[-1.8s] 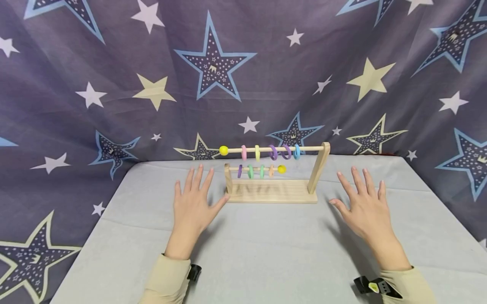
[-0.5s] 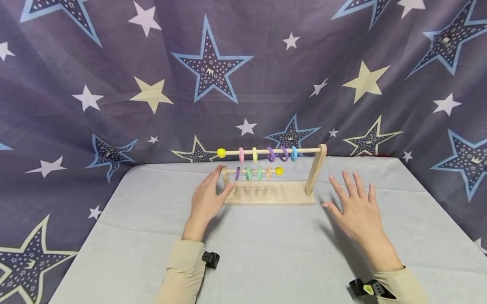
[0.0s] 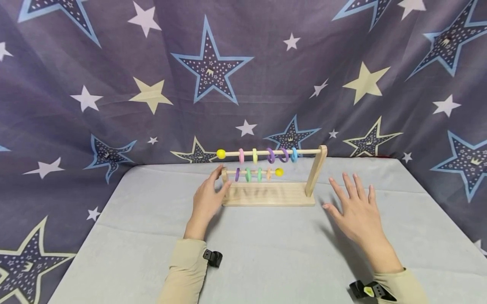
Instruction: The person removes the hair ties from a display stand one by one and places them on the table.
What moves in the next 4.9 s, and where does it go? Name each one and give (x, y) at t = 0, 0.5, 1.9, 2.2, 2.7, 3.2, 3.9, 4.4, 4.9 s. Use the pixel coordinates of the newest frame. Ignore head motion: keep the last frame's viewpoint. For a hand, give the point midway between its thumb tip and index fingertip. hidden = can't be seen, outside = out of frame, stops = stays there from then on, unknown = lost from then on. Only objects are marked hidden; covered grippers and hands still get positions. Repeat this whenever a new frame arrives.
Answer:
right hand: (322, 191) (322, 188) (294, 192) (284, 188) (271, 182) (266, 181) (263, 180) (267, 178) (271, 177)

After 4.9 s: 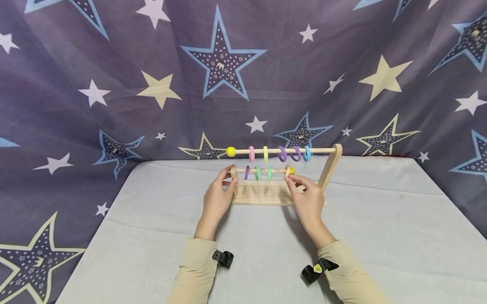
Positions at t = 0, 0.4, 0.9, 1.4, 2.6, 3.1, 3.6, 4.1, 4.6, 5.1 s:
peach hair tie: (287, 172) (291, 172) (293, 173) (294, 179) (260, 201) (248, 209) (245, 212) stops
right hand: (282, 176) (286, 176) (289, 178) (287, 184) (257, 205) (248, 213) (245, 215) (246, 213) (256, 198) (268, 183)

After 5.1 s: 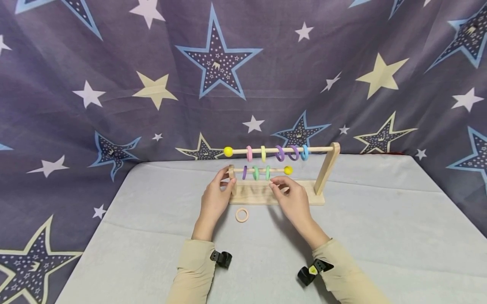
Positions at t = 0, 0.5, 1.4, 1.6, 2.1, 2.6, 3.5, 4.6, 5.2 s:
mint green hair tie: (268, 172) (267, 173) (268, 173) (269, 173) (275, 172) (280, 172) (288, 172) (292, 178) (282, 183)
right hand: (266, 182) (264, 181) (263, 180) (265, 179) (272, 178) (278, 177) (283, 177) (286, 184) (278, 191)

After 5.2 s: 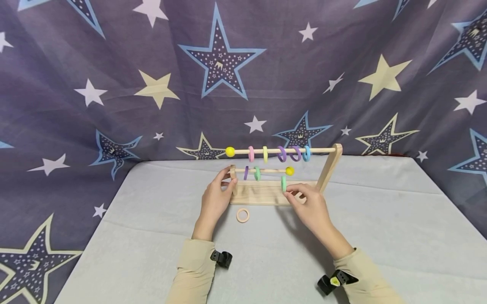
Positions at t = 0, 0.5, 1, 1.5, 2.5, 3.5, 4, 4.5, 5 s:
mint green hair tie: (284, 184) (270, 194) (263, 202) (261, 209) (259, 214) stops
right hand: (280, 191) (269, 200) (265, 208) (263, 213) (261, 215) (259, 191) (259, 185) (257, 181) (255, 180)

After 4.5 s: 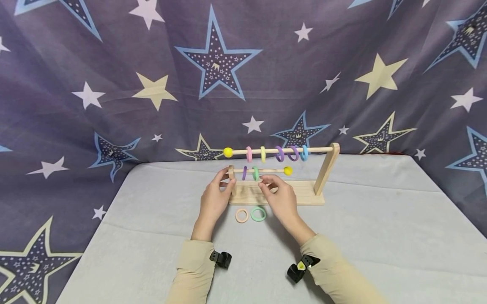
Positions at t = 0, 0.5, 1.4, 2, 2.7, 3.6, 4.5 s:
mint green hair tie: (256, 174) (256, 174) (258, 174) (266, 174) (274, 173) (284, 172) (291, 173)
right hand: (255, 181) (253, 180) (254, 180) (262, 181) (271, 179) (280, 178) (286, 179)

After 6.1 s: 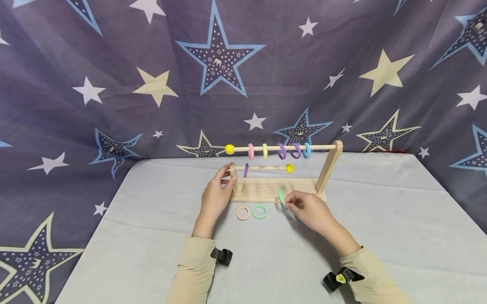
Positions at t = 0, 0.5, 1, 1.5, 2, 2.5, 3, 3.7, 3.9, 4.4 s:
mint green hair tie: (282, 197) (279, 203) (279, 206) (279, 212) (278, 212) (278, 212) (278, 212) hidden hidden hidden
right hand: (281, 204) (281, 209) (281, 210) (281, 210) (277, 204) (271, 197) (261, 191) (252, 184) (250, 182) (245, 178)

